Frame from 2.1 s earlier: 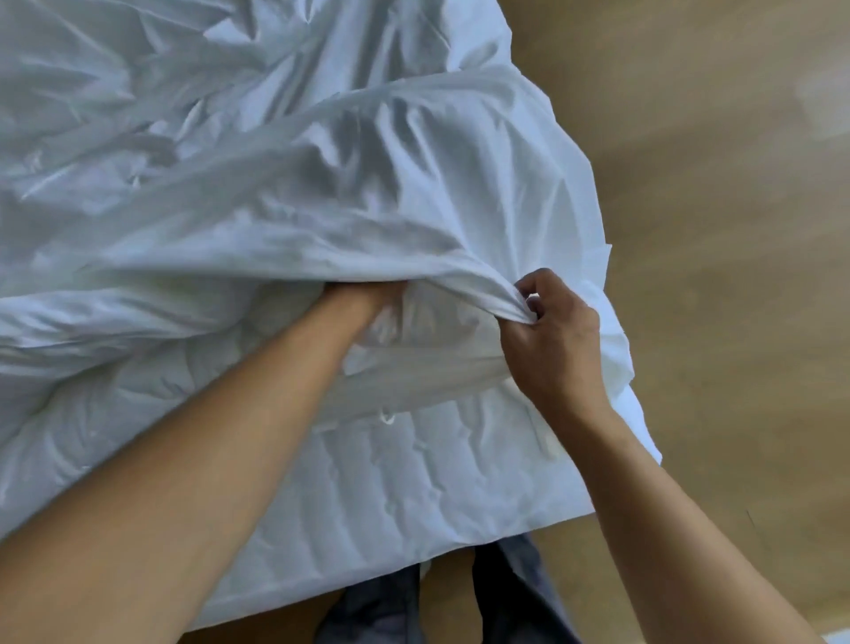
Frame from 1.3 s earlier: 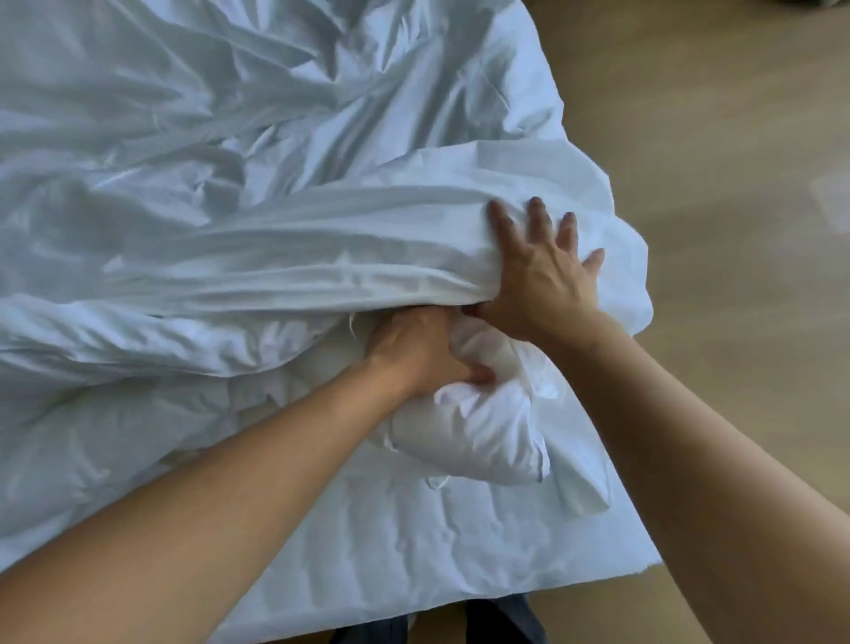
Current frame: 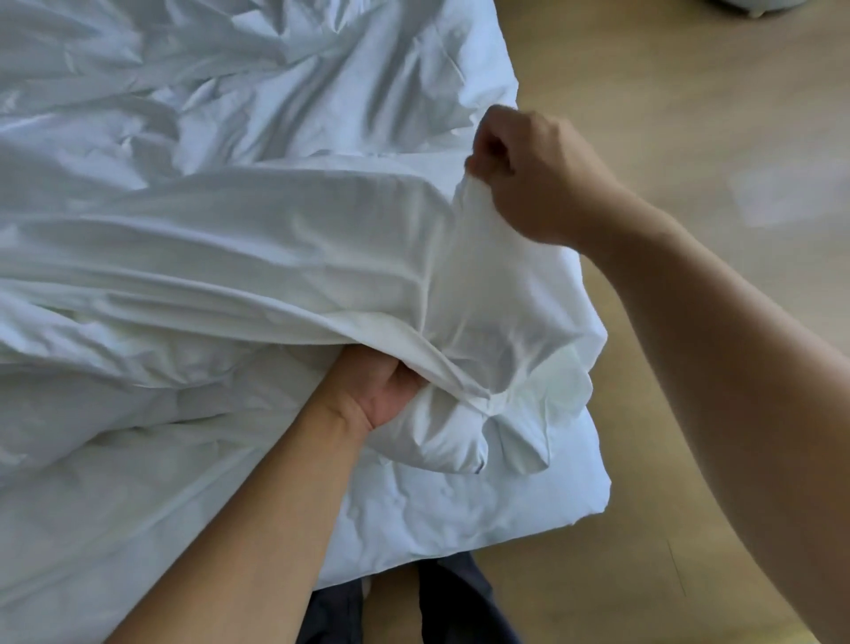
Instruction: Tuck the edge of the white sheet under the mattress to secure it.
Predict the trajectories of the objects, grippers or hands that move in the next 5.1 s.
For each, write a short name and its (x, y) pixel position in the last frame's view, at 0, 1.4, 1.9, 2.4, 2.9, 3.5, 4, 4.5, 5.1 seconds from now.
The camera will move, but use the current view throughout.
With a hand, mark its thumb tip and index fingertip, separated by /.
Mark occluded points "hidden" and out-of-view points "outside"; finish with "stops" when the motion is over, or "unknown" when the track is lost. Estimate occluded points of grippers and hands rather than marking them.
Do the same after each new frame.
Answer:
white duvet with cover: (279, 212) (291, 241) (300, 238) (380, 182) (358, 159) (330, 122) (260, 22) (228, 131) (189, 262)
left hand: (425, 317)/(443, 301) (445, 362)/(462, 345) (463, 320)/(420, 312) (459, 303)/(444, 298) (405, 365)/(431, 277) (415, 239)/(394, 231) (404, 106)/(390, 113) (431, 334)/(433, 322) (192, 531)/(193, 434)
right hand: (475, 152)/(485, 162) (398, 208)/(399, 208) (529, 216)/(546, 238) (524, 370)/(519, 377) (366, 396)/(398, 382) (399, 290)/(401, 305) (354, 293)/(432, 283) (373, 388)/(368, 370) (523, 548)/(527, 557)

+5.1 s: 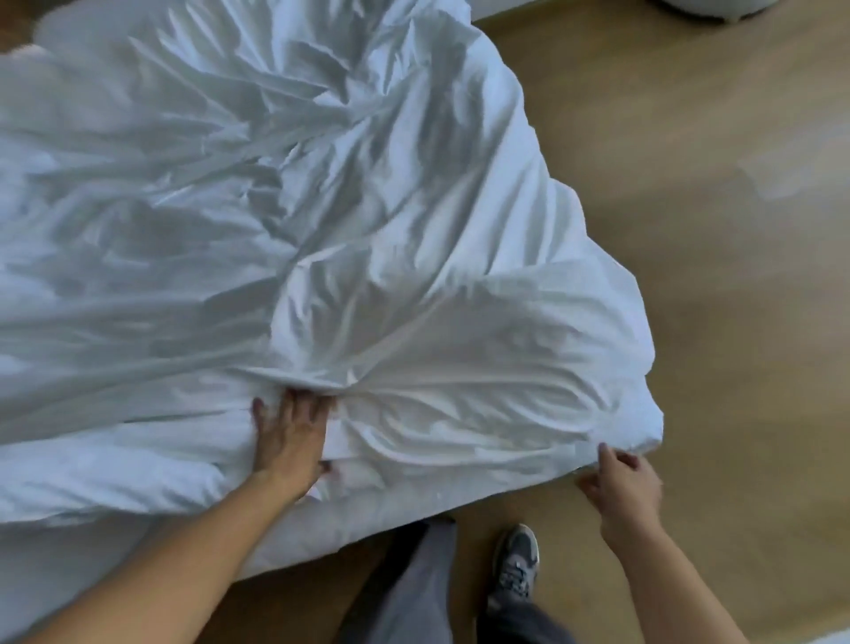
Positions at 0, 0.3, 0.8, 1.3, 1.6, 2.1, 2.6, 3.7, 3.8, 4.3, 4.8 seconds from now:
white duvet with cover: (319, 252) (270, 279) (167, 324) (47, 422) (10, 460) outside outside outside outside outside outside
left hand: (328, 457)/(322, 385) (324, 483)/(338, 456) outside/(24, 562) outside outside outside outside outside outside outside outside
right hand: (591, 447)/(596, 457) (396, 496)/(405, 419) (289, 500)/(285, 470) outside (26, 624)/(35, 612) outside outside outside outside outside outside

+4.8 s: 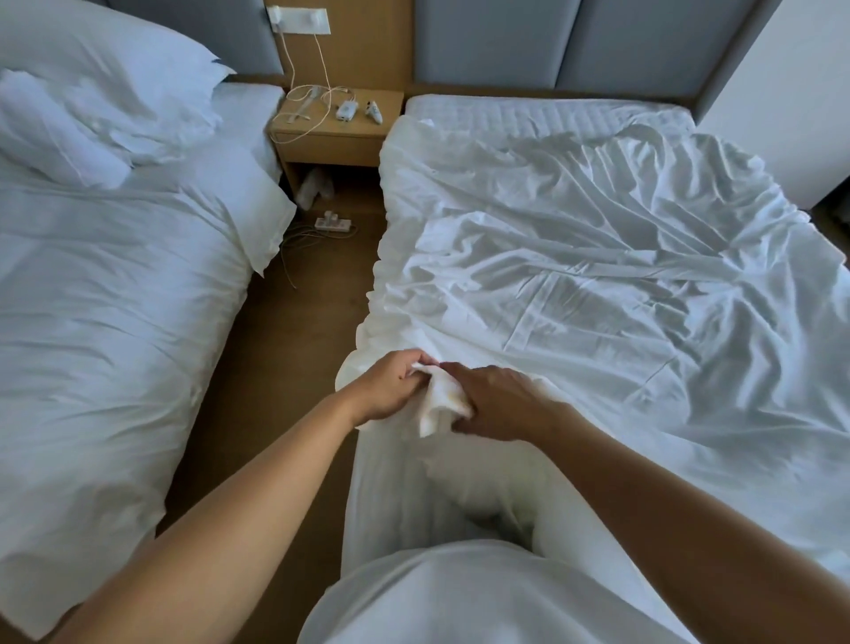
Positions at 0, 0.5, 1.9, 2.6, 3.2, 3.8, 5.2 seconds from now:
left hand: (429, 373)/(440, 373) (364, 353)/(366, 366) (419, 421)/(425, 408) (425, 408)/(428, 404) (418, 410)/(430, 393) (375, 377)/(381, 406) (405, 401)/(418, 383)
right hand: (452, 427)/(444, 368) (466, 416)/(473, 425) (477, 352)/(460, 359) (437, 399)/(440, 395) (475, 399)/(473, 407) (415, 389)/(430, 401) (434, 368)/(459, 389)

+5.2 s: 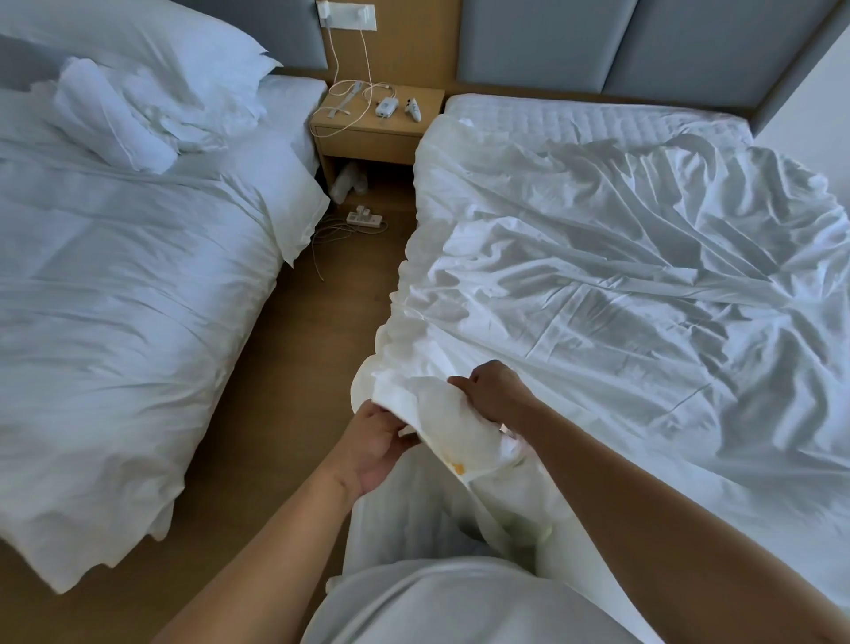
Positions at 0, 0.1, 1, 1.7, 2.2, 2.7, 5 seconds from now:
white duvet with cover: (624, 319) (626, 318) (656, 374) (695, 450) (710, 413) outside hidden
left hand: (419, 408)/(433, 392) (418, 404)/(431, 389) (438, 495)/(426, 529) (354, 552)/(345, 515) (355, 527)/(335, 488) (407, 123)/(373, 104) unknown
right hand: (451, 377)/(475, 400) (467, 379)/(491, 398) (512, 581)/(487, 572) outside (727, 593)/(699, 598) outside unknown

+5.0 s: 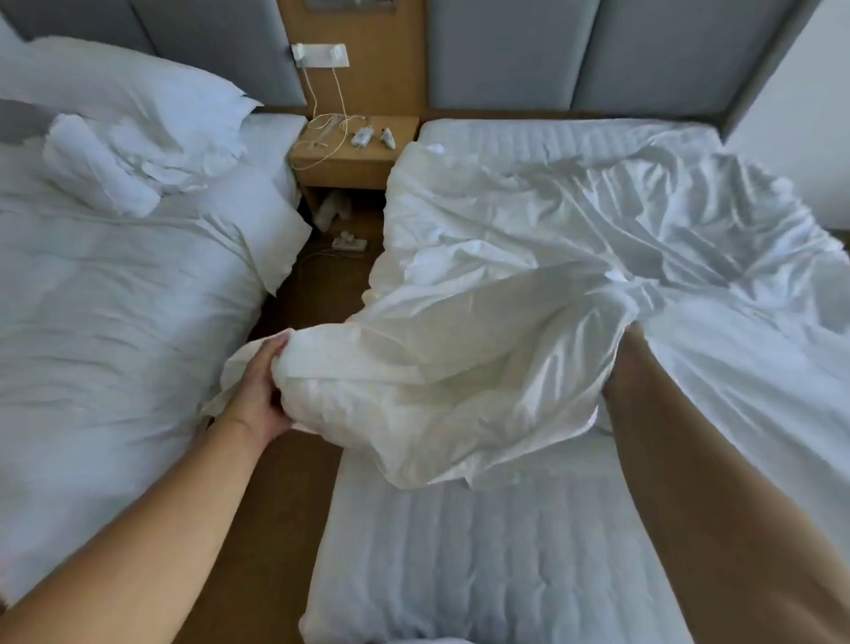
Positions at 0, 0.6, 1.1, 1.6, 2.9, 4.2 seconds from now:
white duvet with cover: hidden hidden hidden (568, 327) (598, 423) (758, 482)

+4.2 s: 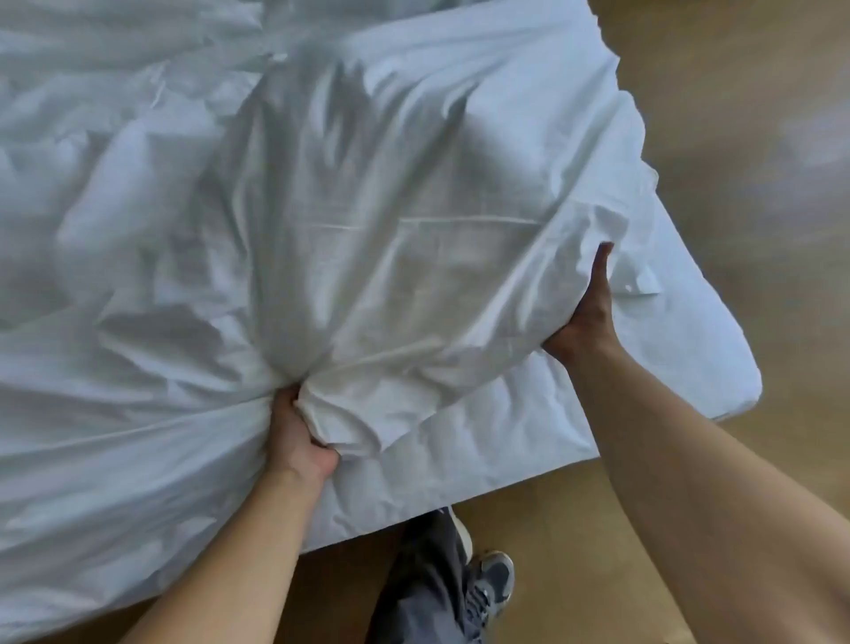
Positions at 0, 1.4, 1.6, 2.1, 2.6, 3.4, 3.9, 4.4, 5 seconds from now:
white duvet with cover: (305, 226) (415, 196) (419, 216) (398, 216) (440, 153) (540, 104) (422, 171) (464, 126) (574, 113)
left hand: (309, 373)/(339, 359) (659, 469)/(659, 480) (721, 487)/(677, 519) (537, 320)/(492, 297) (513, 131)/(500, 115) (558, 99)/(544, 102) (526, 199)/(462, 173) (505, 175)/(502, 180) (677, 71)/(680, 81)
right hand: (603, 234)/(548, 241) (838, 304)/outside (763, 247)/(791, 186) (553, 307)/(553, 290) (666, 80)/(735, 65) (743, 187)/(755, 208) (635, 200)/(699, 139) (624, 226)/(675, 175) (747, 231)/(788, 259)

